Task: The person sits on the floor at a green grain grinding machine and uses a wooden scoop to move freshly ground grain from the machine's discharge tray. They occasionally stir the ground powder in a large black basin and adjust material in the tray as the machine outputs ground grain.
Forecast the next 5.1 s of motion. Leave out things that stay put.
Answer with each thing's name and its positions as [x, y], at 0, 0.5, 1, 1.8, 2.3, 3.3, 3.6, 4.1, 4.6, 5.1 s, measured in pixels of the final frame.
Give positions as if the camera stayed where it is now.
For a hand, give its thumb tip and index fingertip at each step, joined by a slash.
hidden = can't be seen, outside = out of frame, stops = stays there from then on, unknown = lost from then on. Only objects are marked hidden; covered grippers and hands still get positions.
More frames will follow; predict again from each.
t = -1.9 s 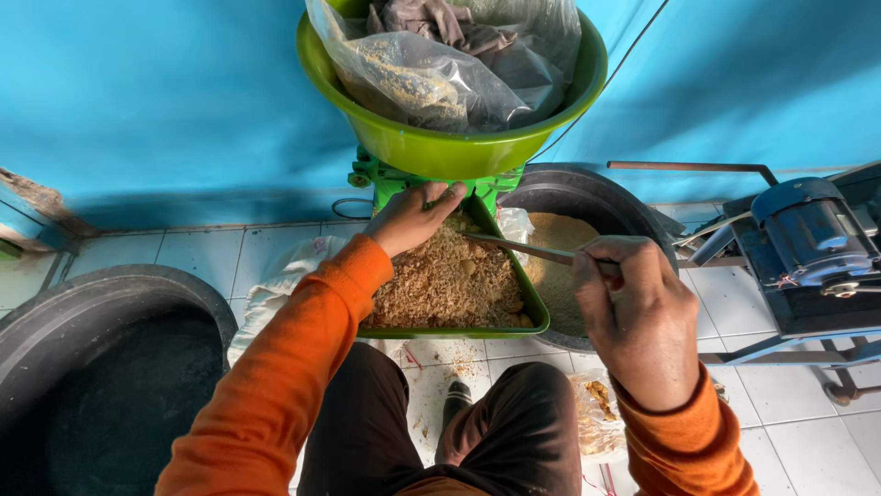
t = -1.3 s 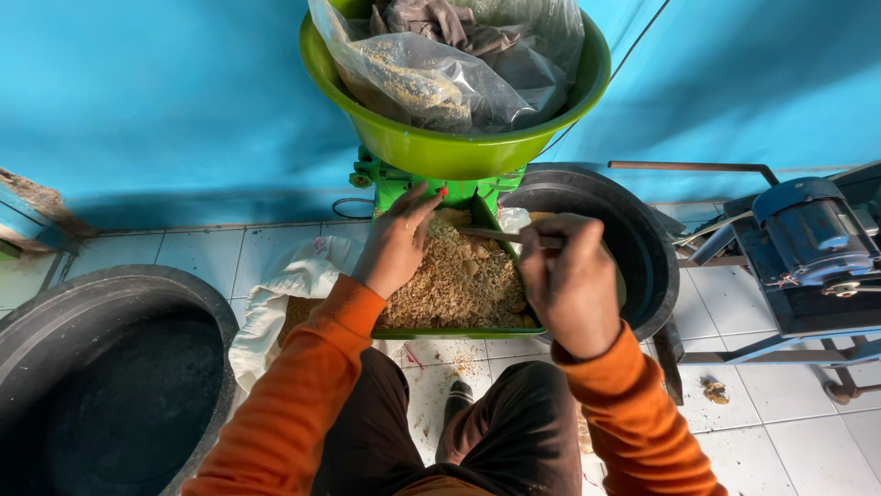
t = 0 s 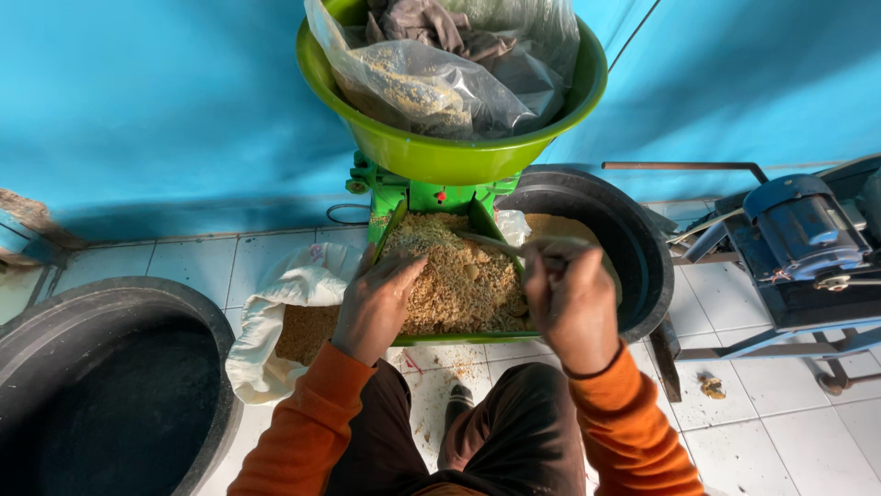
long flat wooden scoop: [504, 248] [505, 262] [477, 238] [498, 240] [492, 240] [498, 256] [501, 243] [498, 255] [517, 261] [513, 259]
left hand: [407, 281]/[423, 259] [413, 291]/[414, 279] [418, 262]/[407, 244] [417, 283]/[399, 246] [418, 285]/[401, 247] [422, 292]/[402, 255] stops
right hand: [530, 253]/[553, 253] [533, 269]/[559, 271] [494, 254]/[512, 247] [527, 256]/[551, 255] [520, 270]/[542, 268] [520, 288]/[541, 285] [522, 266]/[546, 258] [520, 284]/[546, 284] [539, 279]/[558, 280] [537, 288]/[564, 283]

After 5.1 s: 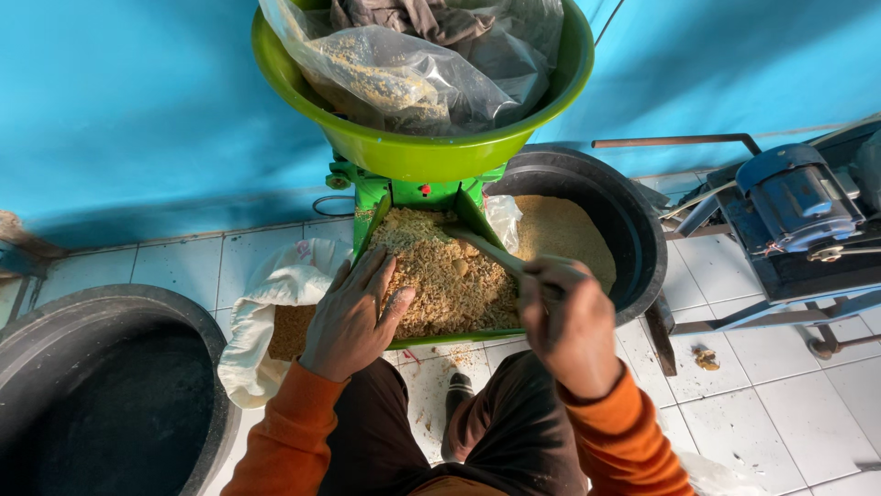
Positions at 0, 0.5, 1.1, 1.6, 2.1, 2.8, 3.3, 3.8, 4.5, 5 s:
long flat wooden scoop: [501, 256] [517, 252] [500, 251] [483, 253] [499, 263] [567, 297] [624, 332] [661, 358] [618, 347] [510, 282]
left hand: [409, 294]/[388, 256] [410, 293]/[390, 256] [412, 296]/[393, 260] [409, 292]/[390, 256] [408, 293]/[388, 257] [418, 305]/[400, 275] [455, 291]/[455, 276] [474, 303]/[480, 301] [440, 278]/[450, 272] [407, 302]/[409, 280]
right hand: [527, 285]/[555, 279] [558, 272]/[587, 268] [526, 273]/[546, 271] [505, 288]/[521, 284] [532, 290]/[549, 285] [676, 338]/[707, 351] [766, 393]/[787, 410] [817, 435]/[833, 450] [727, 387]/[753, 398] [530, 307]/[547, 297]

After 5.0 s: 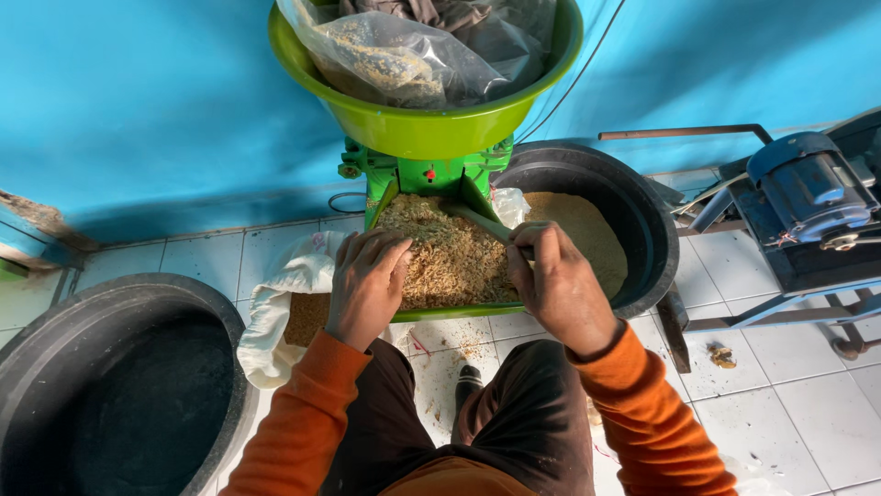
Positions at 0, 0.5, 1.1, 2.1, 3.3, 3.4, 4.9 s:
long flat wooden scoop: [493, 227] [472, 224] [498, 227] [477, 208] [463, 207] [456, 202] [461, 216]
left hand: [405, 257]/[407, 238] [412, 204]/[402, 210] [399, 217]/[424, 213] [399, 250]/[385, 217] [398, 248]/[383, 224] stops
right hand: [511, 252]/[524, 239] [505, 252]/[516, 246] [528, 247]/[543, 235] [499, 205]/[525, 200] [512, 229]/[531, 232] [505, 219]/[527, 220] [492, 234]/[508, 225]

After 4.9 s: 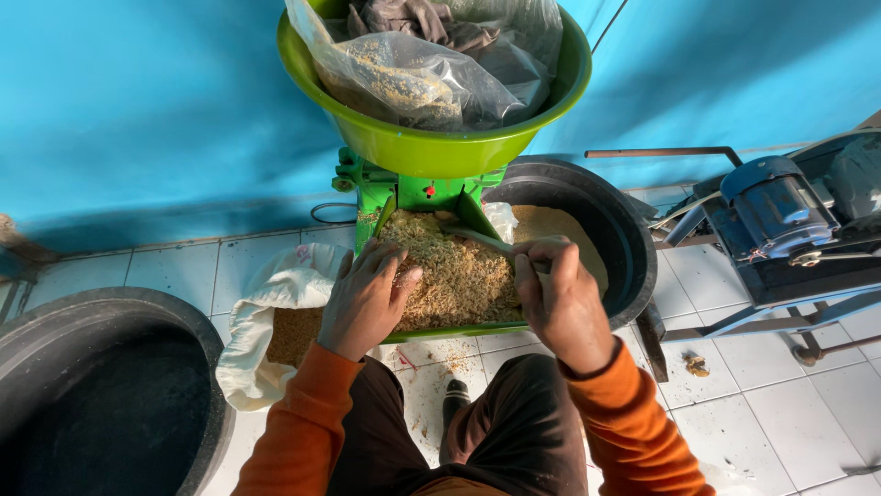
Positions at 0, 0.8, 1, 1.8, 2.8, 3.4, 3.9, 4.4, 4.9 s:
long flat wooden scoop: [493, 244] [486, 253] [489, 257] [511, 248] [499, 249] [504, 255] [496, 262] [470, 252] [474, 253]
right hand: [524, 263]/[544, 256] [510, 286]/[525, 281] [514, 283]/[528, 280] [552, 261]/[571, 250] [535, 273]/[572, 241] [546, 269]/[563, 261] [530, 294]/[544, 287] [491, 291]/[501, 278] [494, 292]/[501, 283]

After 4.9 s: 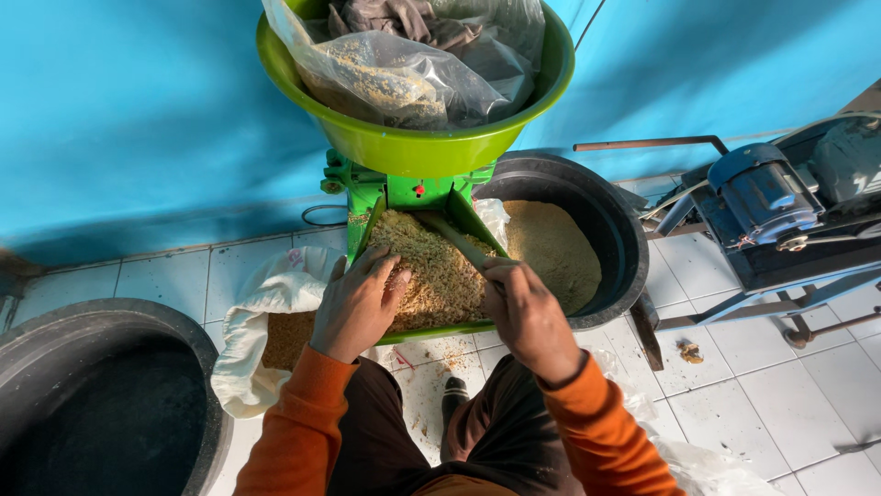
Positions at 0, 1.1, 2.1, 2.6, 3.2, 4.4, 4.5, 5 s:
long flat wooden scoop: [467, 248] [533, 253] [470, 241] [499, 248] [478, 240] [504, 243] [505, 238] [539, 250]
left hand: [405, 277]/[395, 257] [426, 218]/[415, 223] [392, 272]/[390, 251] [392, 276]/[387, 252] [389, 274]/[385, 253] [394, 229]/[382, 244] [406, 216]/[403, 219] [432, 195]/[429, 201]
right hand: [488, 286]/[494, 276] [604, 276]/[613, 272] [490, 278]/[497, 267] [560, 273]/[572, 264] [524, 270]/[533, 262] [543, 281]/[553, 268] [548, 274]/[554, 260] [580, 295]/[591, 281]

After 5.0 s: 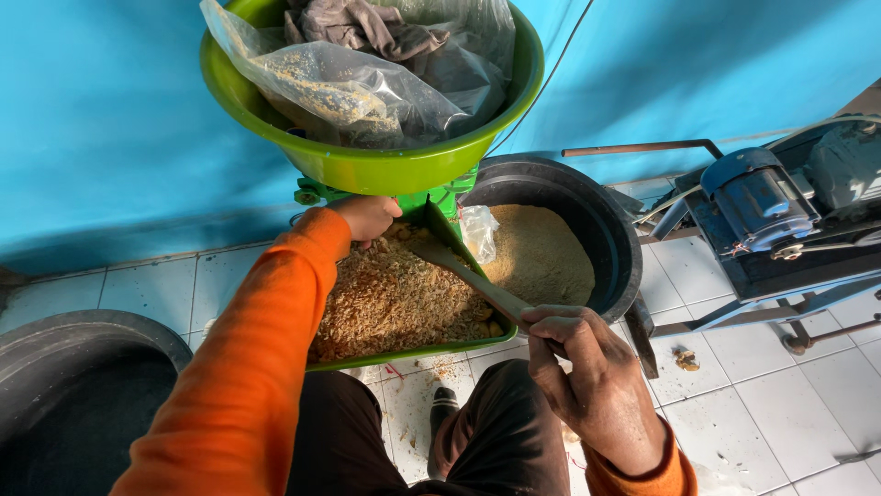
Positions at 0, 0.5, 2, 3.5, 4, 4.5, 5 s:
long flat wooden scoop: [485, 287] [432, 271] [394, 292] [455, 301] [402, 288] [389, 283] [400, 285]
left hand: [394, 213]/[393, 218] [367, 302]/[360, 268] [348, 320]/[332, 289] [357, 246]/[375, 234] [342, 295]/[332, 269] [343, 299]/[331, 274] [340, 300]/[332, 280]
right hand: [529, 337]/[539, 323] [461, 318]/[464, 303] [427, 327]/[429, 321] [541, 340]/[558, 332] [448, 325]/[457, 315] [419, 320]/[425, 309] [439, 318]/[446, 311]

